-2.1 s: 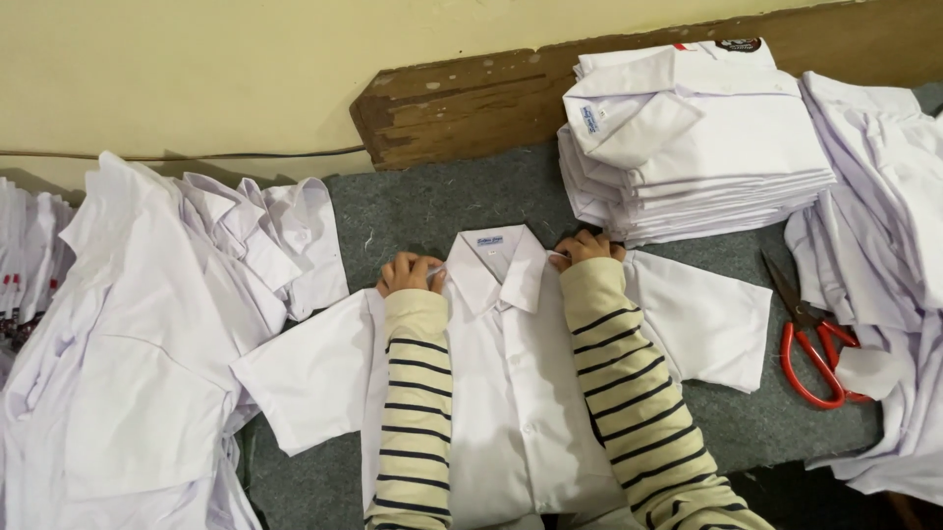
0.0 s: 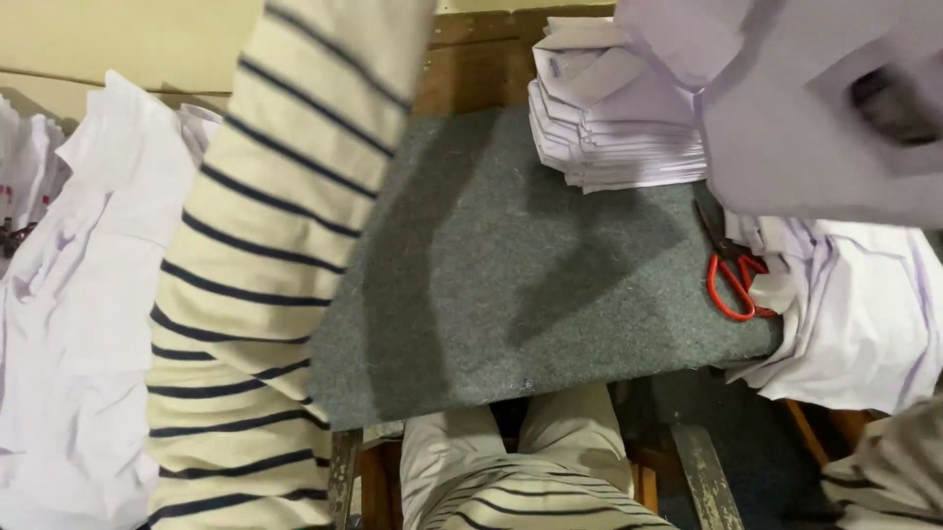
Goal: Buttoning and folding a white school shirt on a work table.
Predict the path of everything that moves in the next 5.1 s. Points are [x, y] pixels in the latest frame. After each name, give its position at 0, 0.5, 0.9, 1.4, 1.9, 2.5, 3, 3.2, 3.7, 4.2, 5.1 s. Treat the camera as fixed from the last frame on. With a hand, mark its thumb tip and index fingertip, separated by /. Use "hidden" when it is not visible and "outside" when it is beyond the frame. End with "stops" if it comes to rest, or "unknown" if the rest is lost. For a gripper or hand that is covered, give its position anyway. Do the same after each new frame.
white short-sleeved school shirt: [825, 118] [534, 241] [517, 237] [506, 244] [510, 254] [506, 253] [504, 256] [503, 259] stops
right hand: [822, 325]/[830, 285] [421, 401]/[421, 378] [362, 402]/[347, 365] [727, 302]/[751, 293] [711, 305]/[719, 325] [722, 320]/[721, 340] [724, 332]/[746, 331] [704, 326]/[716, 326] [709, 314]/[715, 312] [693, 297]/[730, 276] [665, 270]/[691, 250]

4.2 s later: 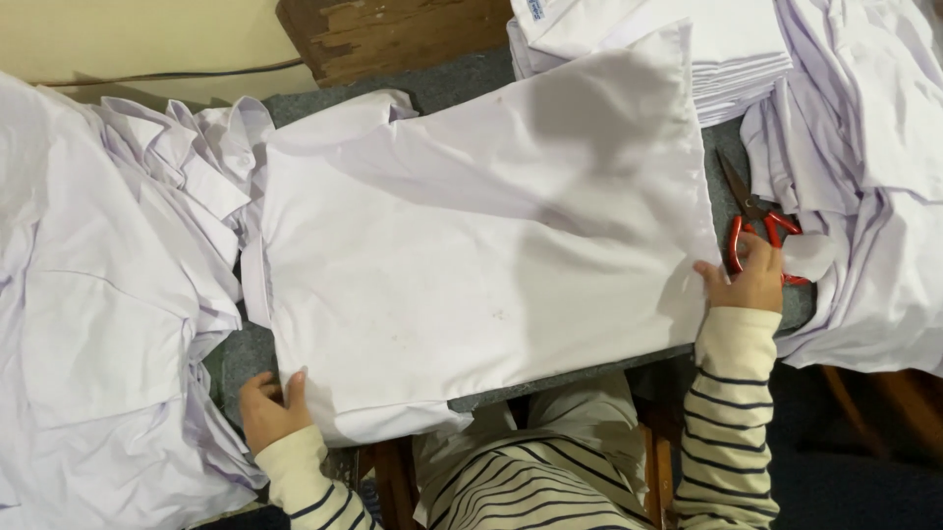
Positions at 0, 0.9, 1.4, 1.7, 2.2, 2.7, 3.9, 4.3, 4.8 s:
left hand: [299, 373]/[268, 378] [380, 332]/[357, 301] [280, 339]/[295, 303] [283, 338]/[295, 303] [282, 340]/[292, 306] [281, 340]/[294, 308] [282, 339]/[293, 307] [232, 405]/[227, 367] [247, 400]/[256, 370]
right hand: [700, 265]/[744, 240] [667, 239]/[697, 214] [546, 253]/[551, 230] [606, 247]/[622, 212] [702, 223]/[722, 205] [680, 288]/[669, 268] [687, 308]/[656, 283] [649, 312]/[639, 290] [641, 318]/[632, 293]

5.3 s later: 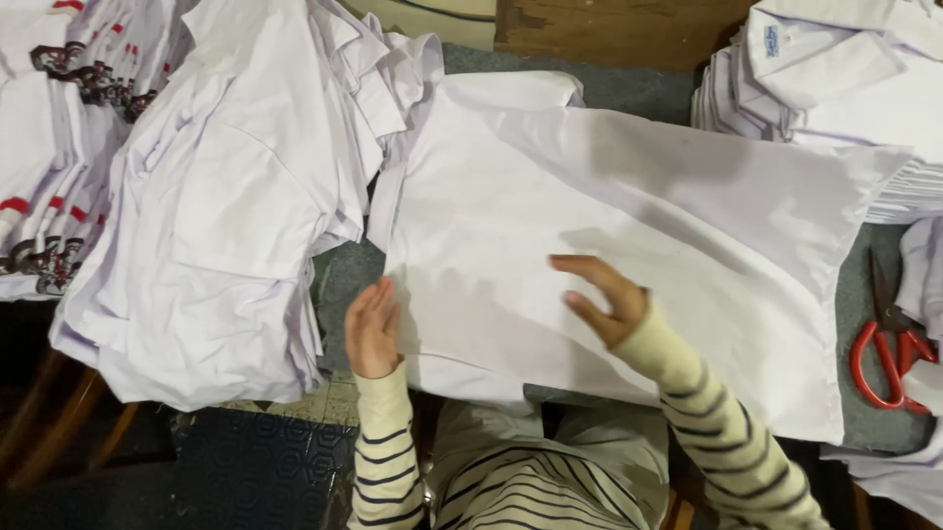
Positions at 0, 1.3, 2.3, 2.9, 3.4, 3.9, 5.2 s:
white short-sleeved school shirt: [619, 258] [595, 258] [576, 228] [575, 229] [586, 231] [592, 238] [600, 248]
left hand: [378, 311]/[372, 288] [404, 307]/[406, 288] [396, 301]/[396, 278] [396, 299]/[393, 277] [398, 301]/[385, 275] [411, 308]/[406, 280] [392, 255]/[379, 259]
right hand: [563, 293]/[550, 264] [388, 263]/[382, 280] [474, 43]/[478, 32] [433, 119]/[420, 128] [440, 97]/[430, 117] [428, 158]/[428, 120] [412, 261]/[391, 242]

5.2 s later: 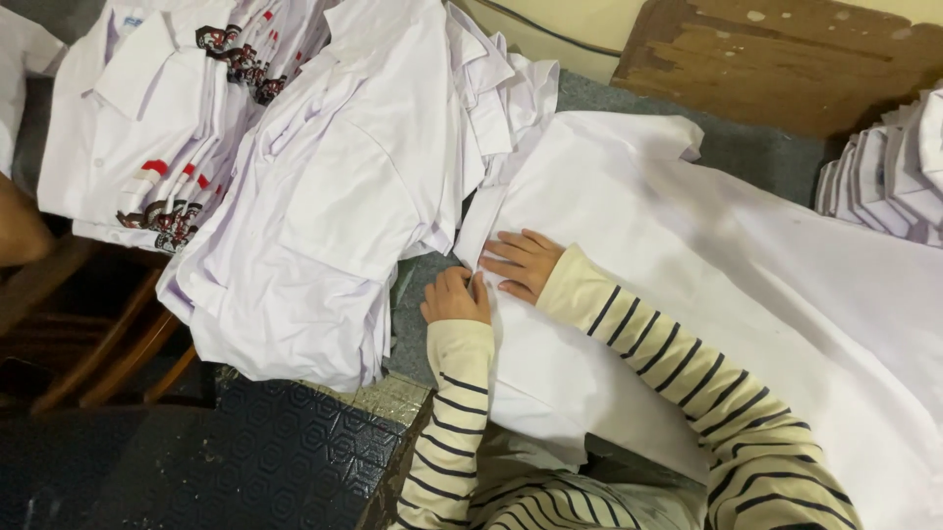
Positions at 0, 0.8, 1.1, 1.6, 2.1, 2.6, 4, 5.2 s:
white short-sleeved school shirt: [700, 317] [695, 310] [692, 308] [690, 304] [693, 312] [695, 316] [743, 334] [708, 336]
left hand: [478, 276]/[464, 278] [474, 282]/[469, 275] [474, 287]/[474, 260] [468, 282]/[475, 257] [464, 288]/[475, 258] [440, 329]/[438, 289] [525, 327]/[524, 295] [545, 327]/[531, 297]
right hand: [497, 287]/[481, 265] [526, 215]/[514, 196] [543, 177]/[539, 150] [487, 250]/[478, 210] [540, 204]/[527, 169] [564, 158]/[553, 129] [653, 400]/[638, 344] [789, 333]/[773, 314]

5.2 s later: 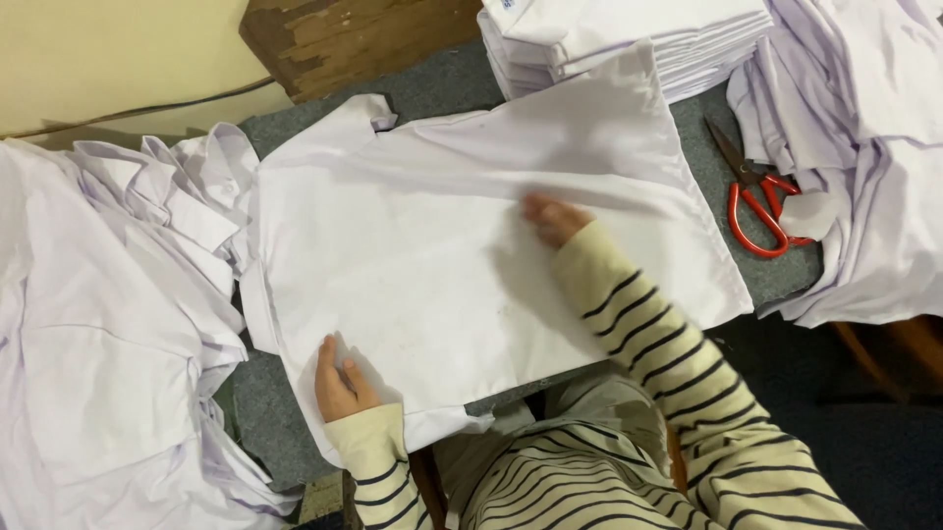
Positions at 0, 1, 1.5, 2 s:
left hand: [345, 361]/[328, 340] [342, 365]/[324, 344] [284, 415]/[280, 398] [298, 441]/[298, 445]
right hand: [543, 207]/[532, 197] [669, 250]/[675, 223] [738, 263]/[726, 250] [741, 311]/[747, 321]

